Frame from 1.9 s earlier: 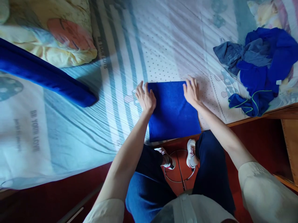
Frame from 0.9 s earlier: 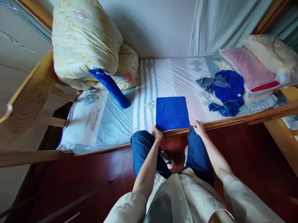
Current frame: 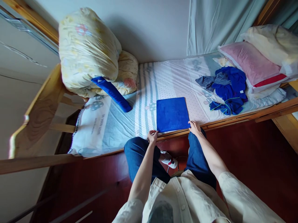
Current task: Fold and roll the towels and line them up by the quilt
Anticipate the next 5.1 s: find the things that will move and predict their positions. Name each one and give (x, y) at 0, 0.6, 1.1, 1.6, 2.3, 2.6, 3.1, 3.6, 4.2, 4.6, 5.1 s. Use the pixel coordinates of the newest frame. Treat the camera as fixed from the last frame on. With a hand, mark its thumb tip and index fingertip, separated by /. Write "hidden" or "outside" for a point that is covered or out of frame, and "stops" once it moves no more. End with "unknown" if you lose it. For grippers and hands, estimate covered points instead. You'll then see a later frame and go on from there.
left hand: (157, 131)/(154, 131) (158, 134)/(158, 132) (158, 132)/(159, 130) (158, 130)/(157, 129) (159, 127)/(157, 128) (158, 129)/(157, 130) (157, 129)/(157, 130) (157, 129)/(157, 130) (158, 129)/(157, 131) (159, 129)/(160, 128) (162, 133)/(163, 126)
right hand: (190, 127)/(187, 123) (191, 126)/(189, 125) (191, 125)/(187, 124) (191, 123)/(188, 122) (189, 122)/(188, 120) (190, 122)/(189, 121) (190, 121)/(189, 122) (190, 121)/(189, 122) (190, 122)/(190, 122) (191, 121)/(188, 121) (186, 127)/(185, 121)

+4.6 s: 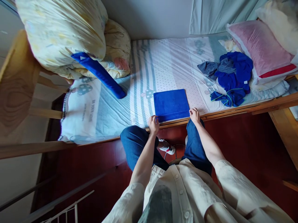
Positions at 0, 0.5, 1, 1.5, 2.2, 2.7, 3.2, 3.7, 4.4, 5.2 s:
right hand: (190, 112)/(187, 111) (184, 117)/(184, 111) (189, 114)/(185, 109) (188, 110)/(188, 109) (188, 111)/(188, 112) (188, 111)/(188, 112) (188, 111)/(188, 112) (189, 111)/(185, 110) (184, 116)/(184, 110) (188, 110)/(187, 108)

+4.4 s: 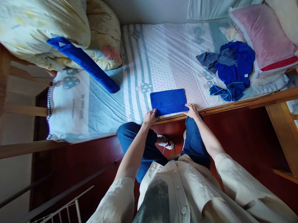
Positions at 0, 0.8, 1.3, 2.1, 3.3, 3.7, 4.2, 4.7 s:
left hand: (156, 118)/(157, 109) (152, 110)/(153, 107) (152, 111)/(152, 112) (152, 111)/(153, 112) (155, 116)/(155, 106) (152, 114)/(155, 107) (151, 110)/(153, 106) (150, 109)/(150, 107)
right hand: (183, 112)/(183, 105) (187, 105)/(186, 103) (186, 104)/(187, 104) (187, 105)/(187, 104) (184, 107)/(183, 103) (187, 109)/(183, 103) (187, 105)/(185, 101) (186, 103)/(187, 101)

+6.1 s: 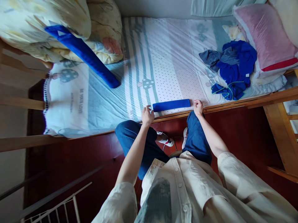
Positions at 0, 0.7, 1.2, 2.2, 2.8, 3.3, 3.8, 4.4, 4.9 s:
royal blue towel: (171, 105) (172, 105) (172, 104) (136, 87) (97, 68) (100, 71) (101, 73) (93, 68) (88, 68)
left hand: (151, 110)/(151, 106) (158, 120)/(160, 118) (160, 120)/(162, 117) (146, 97)/(143, 93) (121, 86)/(114, 85) (123, 89)/(114, 84) (123, 91)/(114, 87) (119, 90)/(105, 87) (129, 97)/(117, 92)
right hand: (196, 102)/(193, 100) (161, 112)/(155, 104) (161, 110)/(156, 101) (118, 78)/(122, 65) (58, 50)/(66, 37) (64, 56)/(67, 42) (70, 62)/(73, 48) (81, 69)/(97, 46) (202, 100)/(206, 98)

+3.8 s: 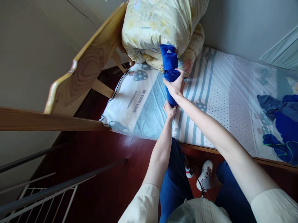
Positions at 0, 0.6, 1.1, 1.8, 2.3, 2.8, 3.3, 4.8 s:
royal blue towel: (172, 89) (171, 84) (164, 81) (159, 95) stops
dark blue towel with green trim: (282, 149) (282, 149) (282, 149) (285, 151) (295, 190) outside outside outside
left hand: (176, 106)/(170, 100) (175, 106)/(166, 99) (179, 114)/(171, 105) (210, 178)/(208, 172) (244, 198)/(238, 182) outside/(242, 211) outside unknown
right hand: (164, 78)/(174, 70) (169, 86)/(190, 73) (253, 150)/(258, 149) (260, 143)/(261, 139) (247, 186)/(243, 177) (246, 210)/(242, 201) outside outside

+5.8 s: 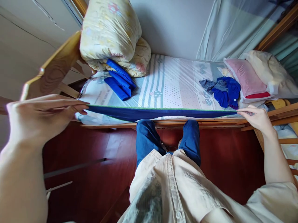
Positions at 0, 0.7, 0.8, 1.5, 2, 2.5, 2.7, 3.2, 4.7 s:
dark blue towel with green trim: (161, 113) (175, 99) (175, 90) (171, 95) (172, 99) stops
left hand: (80, 103)/(87, 104) (131, 71)/(128, 73) (126, 64)/(127, 65) (142, 107)/(144, 108) (141, 113)/(144, 115) (155, 108)/(157, 107) (166, 109)/(165, 105) (165, 111)/(165, 106) (171, 106)/(172, 103)
right hand: (238, 111)/(236, 112) (224, 87)/(221, 85) (225, 82)/(222, 80) (201, 107)/(198, 106) (202, 114)/(198, 114) (192, 110)/(189, 110) (169, 105)/(167, 102) (182, 105)/(180, 102) (174, 107)/(174, 104)

